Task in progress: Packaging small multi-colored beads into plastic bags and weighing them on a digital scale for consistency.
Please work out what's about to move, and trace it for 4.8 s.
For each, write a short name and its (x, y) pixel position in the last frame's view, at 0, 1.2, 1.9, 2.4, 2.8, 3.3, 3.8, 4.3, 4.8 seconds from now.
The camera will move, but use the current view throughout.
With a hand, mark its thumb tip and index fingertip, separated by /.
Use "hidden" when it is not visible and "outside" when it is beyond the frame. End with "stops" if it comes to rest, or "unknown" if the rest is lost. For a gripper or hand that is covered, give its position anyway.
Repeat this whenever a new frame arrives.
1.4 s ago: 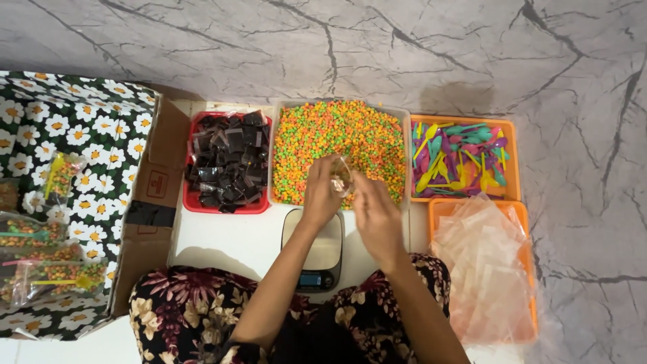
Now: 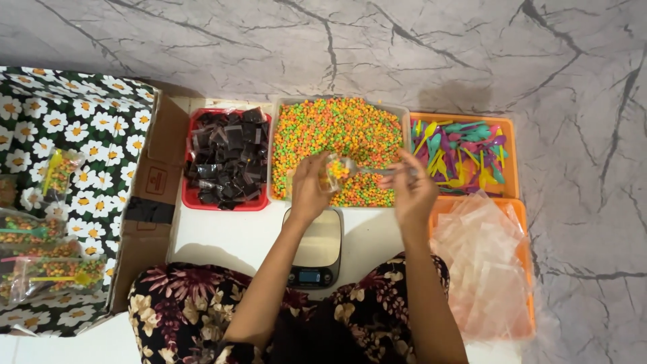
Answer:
clear bead bag with yellow spoon: (336, 174) (313, 237) (306, 243) (306, 243) (306, 243) (306, 243) (306, 243) (306, 241) (273, 217)
metal spoon: (372, 171) (382, 191) stops
left hand: (339, 189)/(329, 151) (309, 231)/(307, 202) (234, 262)/(230, 244) (233, 265)/(233, 251) (234, 268)/(233, 254) (238, 265)/(239, 251) (244, 263)/(245, 248) (232, 250)/(235, 238) (231, 183)/(229, 176)
right hand: (398, 167)/(401, 149) (328, 236)/(319, 208) (338, 246)/(341, 240) (351, 239)/(356, 231) (373, 231)/(378, 222) (360, 239)/(358, 236) (370, 219)/(371, 213) (334, 244)/(339, 238) (300, 222)/(301, 218)

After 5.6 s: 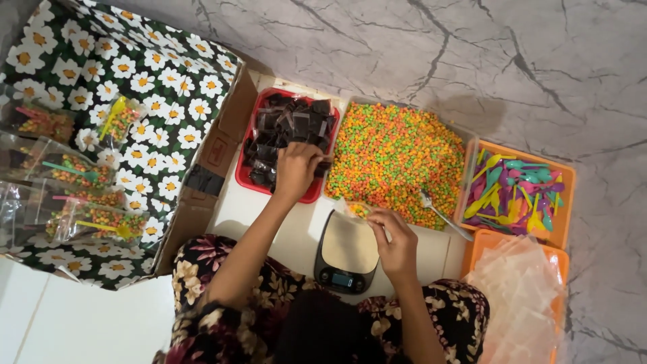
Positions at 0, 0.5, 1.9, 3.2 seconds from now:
clear bead bag with yellow spoon: (359, 211) (376, 240) (386, 331) outside
small dark sachet: (322, 162) (379, 229) hidden (381, 336)
left hand: (321, 160)/(321, 159) (373, 230)/(376, 225) (383, 317)/(382, 292) (400, 344)/(403, 333)
right hand: (370, 221)/(366, 218) (386, 241)/(382, 238) (400, 322)/(394, 325) (405, 340)/(427, 324)

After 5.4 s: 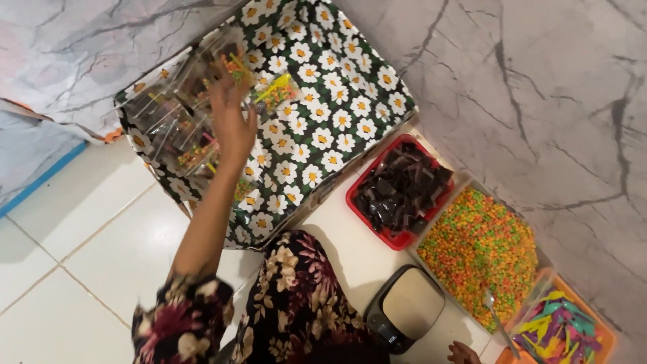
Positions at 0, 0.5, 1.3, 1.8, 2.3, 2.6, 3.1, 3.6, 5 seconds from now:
clear bead bag with yellow spoon: (228, 67) (263, 90) stops
left hand: (250, 107)/(246, 79) (362, 287)/(355, 287) (354, 296)/(363, 273) outside/(447, 346) outside outside outside outside outside
right hand: (455, 341)/(453, 339) (484, 360)/(492, 350) outside outside outside outside outside outside (562, 344)/(568, 340)

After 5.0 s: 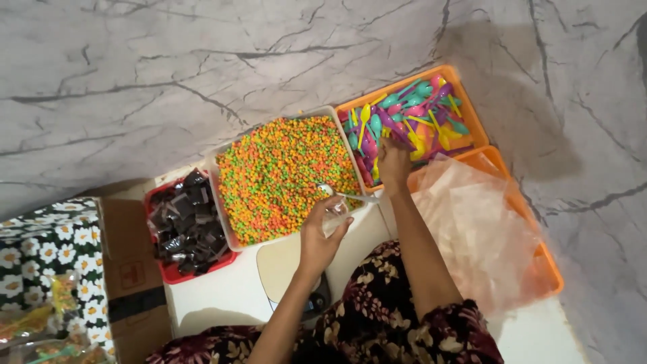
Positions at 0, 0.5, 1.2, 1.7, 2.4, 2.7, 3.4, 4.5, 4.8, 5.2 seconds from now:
metal spoon: (346, 195) (346, 195) (346, 195) (346, 195) (342, 191) (333, 187) (301, 178) (318, 166) (281, 189) (340, 170)
clear bead bag with teal spoon: (336, 217) (346, 206) (322, 258) (284, 294) (262, 282) (270, 253) (263, 213) (259, 210) (265, 206) (240, 203)
teal plastic spoon: hidden (393, 141) (313, 273) (243, 316) hidden hidden (239, 235) (238, 242) (240, 230) (237, 229)
left hand: (355, 221)/(342, 199) (363, 215)/(348, 187) (331, 277)/(323, 241) (307, 294)/(297, 266) (279, 291)/(258, 264) (287, 261)/(265, 240) (290, 208)/(264, 185) (286, 211)/(258, 187) (291, 200)/(265, 176) (257, 209)/(238, 183)
right hand: (380, 150)/(379, 142) (394, 148)/(391, 144) (353, 253)/(346, 248) (301, 274)/(289, 279) (360, 186)/(361, 181) (343, 182)/(339, 177) (313, 165)/(311, 145) (337, 149)/(345, 135) (287, 184)/(278, 162) (350, 163)/(348, 153)

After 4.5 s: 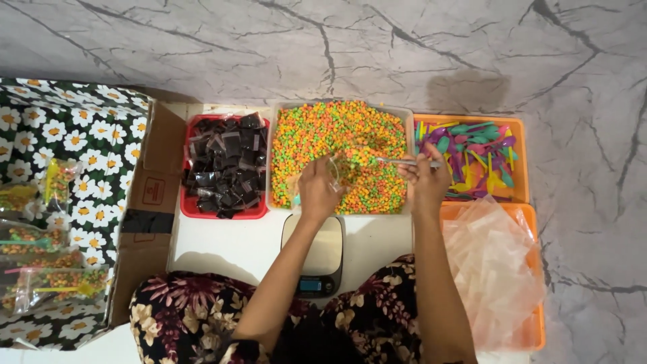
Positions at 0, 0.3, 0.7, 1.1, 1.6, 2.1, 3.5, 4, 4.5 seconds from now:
metal spoon: (392, 161) (379, 168) (415, 174) (394, 179) (372, 167) (368, 162) (394, 185) stops
clear bead bag with teal spoon: (318, 178) (336, 177) (323, 165) (325, 179) (329, 173) (346, 167) (291, 260) (309, 257) (308, 257)
teal plastic spoon: (297, 200) (315, 190) (313, 188) (311, 185) (308, 183) hidden (282, 269) (295, 261) (294, 262)
left hand: (346, 190)/(330, 156) (364, 182)/(350, 149) (347, 177)/(327, 144) (345, 196)/(326, 157) (361, 179)/(353, 146) (363, 179)/(344, 139) (273, 252)/(287, 223) (227, 268)/(226, 255) (240, 272)/(239, 269)
right hand: (424, 154)/(432, 145) (393, 167)/(397, 143) (431, 172)/(433, 162) (418, 177)/(422, 171) (384, 164)/(386, 143) (382, 171)/(381, 149) (308, 256)/(304, 241) (339, 254)/(339, 250) (353, 251)/(359, 240)

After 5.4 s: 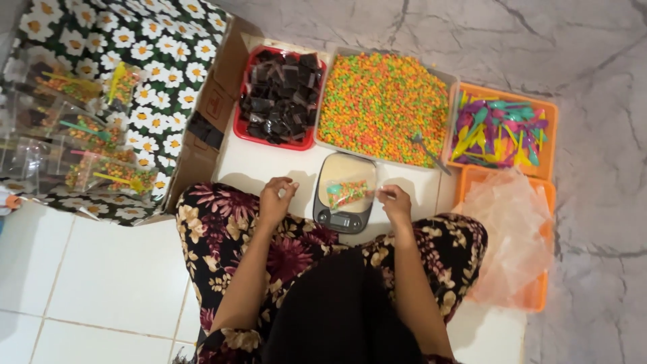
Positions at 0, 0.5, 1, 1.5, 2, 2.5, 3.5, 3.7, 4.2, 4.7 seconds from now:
clear bead bag with teal spoon: (349, 193) (331, 156) (290, 122) (287, 122) (299, 143) (338, 167) (343, 188) (345, 191) (343, 197) (348, 198)
teal plastic spoon: (341, 188) (327, 148) (277, 108) (274, 107) hidden hidden hidden hidden hidden hidden
small dark sachet: hidden hidden hidden (250, 90) (297, 133) (343, 160) (345, 185) (344, 188) (344, 195) (341, 192)
left hand: (296, 185)/(292, 194) (269, 157)/(267, 145) (258, 97)/(260, 93) (256, 91)/(254, 90) (291, 128)/(289, 124) (338, 156)/(335, 154) (340, 186)/(330, 168) (347, 189)/(345, 180) (345, 188)/(355, 180) (360, 204)/(365, 176)
right hand: (377, 194)/(381, 189) (350, 163)/(352, 159) (302, 131)/(299, 127) (300, 129)/(296, 126) (313, 148)/(309, 145) (347, 177)/(344, 176) (356, 191)/(351, 194) (358, 191)/(354, 193) (357, 200)/(352, 195) (369, 199)/(358, 200)

